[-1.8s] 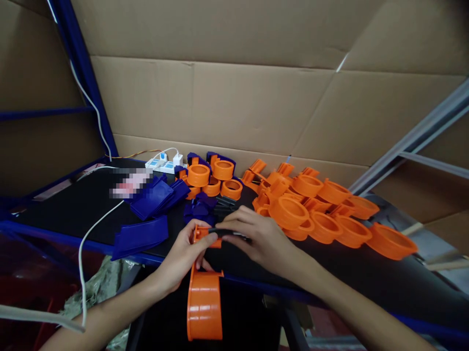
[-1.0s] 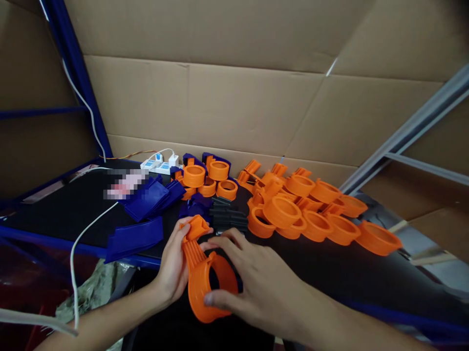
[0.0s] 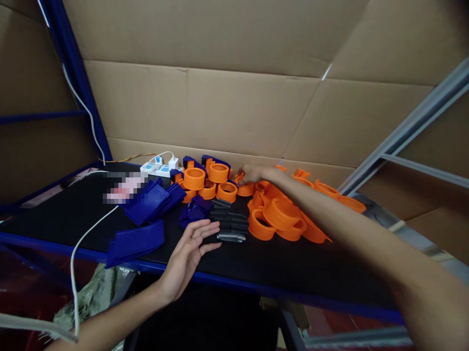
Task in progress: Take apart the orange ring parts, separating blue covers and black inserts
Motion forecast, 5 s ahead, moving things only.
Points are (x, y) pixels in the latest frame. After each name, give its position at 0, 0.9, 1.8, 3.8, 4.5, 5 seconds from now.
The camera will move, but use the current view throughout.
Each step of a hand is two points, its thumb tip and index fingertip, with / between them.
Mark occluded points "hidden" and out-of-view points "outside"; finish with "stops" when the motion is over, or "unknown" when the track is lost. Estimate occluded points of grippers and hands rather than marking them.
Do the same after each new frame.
orange ring dispenser body: (217, 172) (231, 163) (213, 280) (214, 321) (202, 304) (211, 309)
blue plastic cover: (136, 243) (136, 243) (136, 243) (150, 238) (155, 231) (155, 231)
blue plastic cover: (215, 160) (222, 143) (210, 258) (156, 227) stops
small blue clip: hidden (210, 142) (194, 229) (196, 326) (189, 244) (199, 240)
thin metal blade: hidden hidden hidden (195, 289) (190, 253) (188, 234)
left hand: (200, 234)/(210, 223) (200, 233)/(210, 218) (199, 233)/(202, 224) (194, 337)/(228, 273) (181, 246)/(194, 225) (192, 238)/(195, 249)
right hand: (240, 184)/(239, 175) (241, 150)/(240, 149) (217, 249)/(205, 229) (157, 249)/(152, 245) (219, 197)/(202, 193) (210, 246)/(201, 237)

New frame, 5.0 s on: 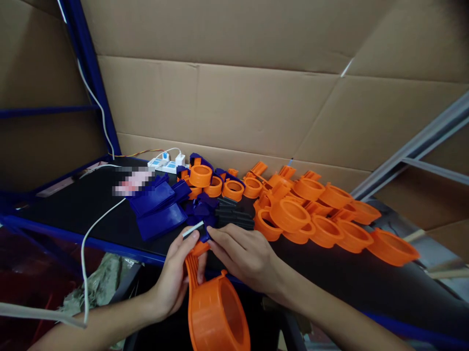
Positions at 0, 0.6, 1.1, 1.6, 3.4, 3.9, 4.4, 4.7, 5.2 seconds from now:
orange ring dispenser body: (214, 304) (206, 298) (204, 298) (203, 297) (204, 298) (223, 268) (252, 176) (249, 175) (254, 173)
small blue clip: (204, 236) (204, 201) (203, 204) (203, 204) (203, 204) (203, 204) hidden hidden hidden
black insert: hidden (197, 232) (206, 240) (205, 236) (236, 205) (234, 205) (234, 205) (234, 205) hidden
thin metal blade: (193, 230) (195, 226) (208, 233) (234, 232) stops
left hand: (197, 233)/(200, 245) (203, 234)/(204, 232) (215, 239)/(213, 235) (213, 236)/(211, 233) (213, 234)/(213, 234) (195, 221)/(201, 216) (200, 224)/(209, 219) (202, 225)/(209, 222) (204, 229)/(213, 226)
right hand: (215, 243)/(206, 234) (204, 203)/(201, 202) (221, 230)/(217, 231) (248, 230)/(245, 232) (247, 207)/(243, 205) (224, 271)/(213, 216) (249, 174)/(251, 168) (238, 172)/(242, 163) (230, 174)/(232, 167)

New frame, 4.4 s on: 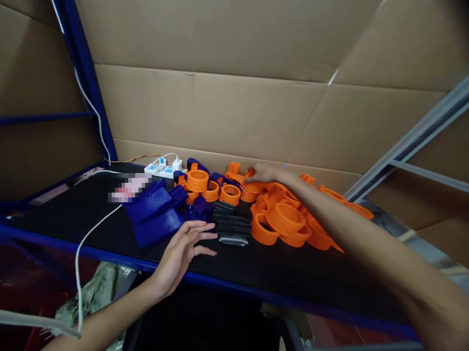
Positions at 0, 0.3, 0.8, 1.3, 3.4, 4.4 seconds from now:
orange ring dispenser body: (230, 194) (230, 194) (230, 190) (237, 183) (200, 282) (197, 289)
blue plastic cover: (228, 182) (228, 182) (225, 178) (231, 156) (150, 198) (151, 202)
small blue clip: (217, 178) (217, 178) (216, 177) (221, 153) (180, 236) (187, 233)
left hand: (197, 229)/(206, 224) (199, 230)/(207, 227) (201, 234)/(210, 231) (198, 230)/(210, 223) (184, 235)/(198, 225) (189, 233)/(198, 226)
right hand: (245, 178)/(247, 172) (235, 176)/(238, 167) (227, 177)/(229, 171) (243, 161)/(245, 160) (150, 186)/(142, 186) (227, 197)/(227, 190)

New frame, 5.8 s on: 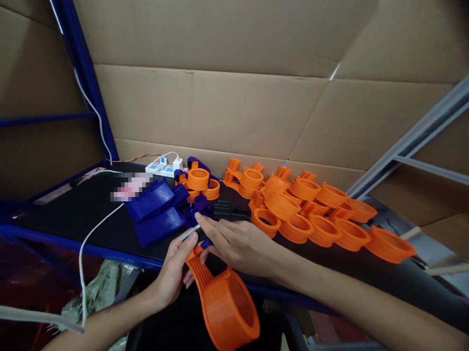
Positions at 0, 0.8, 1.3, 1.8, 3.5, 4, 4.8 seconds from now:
orange ring dispenser body: (225, 302) (219, 297) (213, 294) (214, 297) (213, 298) (218, 283) (232, 184)
small blue clip: (205, 244) (197, 200) (200, 202) stops
black insert: hidden (198, 240) (201, 239) (205, 241) hidden (231, 206) (231, 206)
thin metal blade: (190, 232) (195, 234) (199, 235) (230, 236) (234, 237) stops
left hand: (196, 233)/(202, 248) (205, 241)/(202, 248) (210, 240)/(205, 242) (212, 242)/(203, 249) (211, 241)/(204, 252) (198, 227)/(202, 237) (201, 233)/(214, 237)
right hand: (208, 244)/(196, 218) (199, 200)/(198, 202) (204, 234)/(200, 234) (239, 236)/(235, 238) unknown

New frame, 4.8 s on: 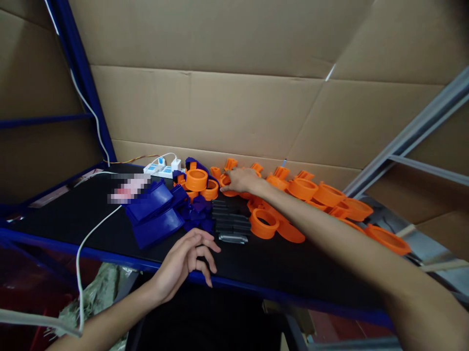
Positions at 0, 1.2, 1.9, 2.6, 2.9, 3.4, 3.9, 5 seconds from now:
orange ring dispenser body: (196, 179) (196, 179) (216, 298) (208, 304) (212, 300) (213, 302) (202, 296) (197, 306)
blue plastic cover: (195, 164) (195, 164) (219, 263) (214, 263) (216, 260) (218, 261) (223, 229) (149, 202)
small blue clip: (177, 175) (177, 175) (204, 234) (198, 239) (200, 237) (203, 239) (183, 235) (192, 248)
left hand: (200, 234)/(213, 238) (208, 243)/(216, 247) (193, 240)/(202, 231) (201, 240)/(198, 235) (202, 239)/(198, 237) (206, 239)/(207, 231) (188, 232)/(196, 223) (195, 245)/(205, 233)
right hand: (220, 189)/(228, 177) (200, 166)/(206, 162) (231, 257)/(212, 232) (225, 264)/(209, 242) (223, 258)/(211, 240) (229, 258)/(213, 240) (226, 219)/(208, 212) (144, 186)/(137, 185)

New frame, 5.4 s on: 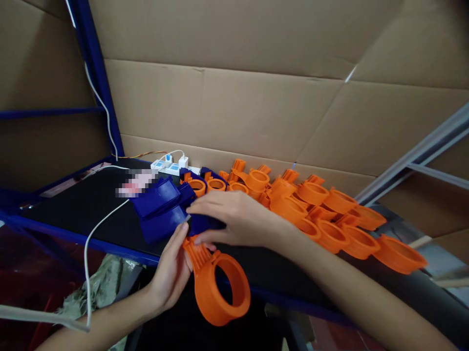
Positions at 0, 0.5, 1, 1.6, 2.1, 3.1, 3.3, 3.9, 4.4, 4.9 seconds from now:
orange ring dispenser body: (218, 283) (206, 302) (212, 307) (207, 306) (206, 302) (209, 297) (210, 298) (210, 297) (214, 290) (236, 181)
small blue clip: (201, 224) (238, 194) (204, 198) (208, 202) stops
black insert: hidden (190, 234) (205, 243) (210, 246) (209, 240) (246, 204) (243, 205) (239, 205) stops
thin metal blade: hidden (185, 229) (204, 237) (211, 238) (234, 236) (241, 238) stops
left hand: (190, 224)/(202, 227) (194, 230)/(204, 243) (211, 240)/(216, 240) (217, 244)/(218, 241) (216, 239)/(217, 238) (216, 234)/(217, 237) (215, 236)/(217, 236) (215, 235)/(217, 239) (203, 228)/(212, 233) (191, 220)/(204, 210)
right hand: (197, 230)/(188, 211) (236, 208)/(220, 193) (207, 193)/(206, 193) (225, 238)/(221, 241) (248, 237)/(244, 240) (251, 204)/(246, 202) (250, 205)/(245, 203) (246, 205)/(240, 203) (236, 208)/(230, 206) (235, 197)/(235, 168)

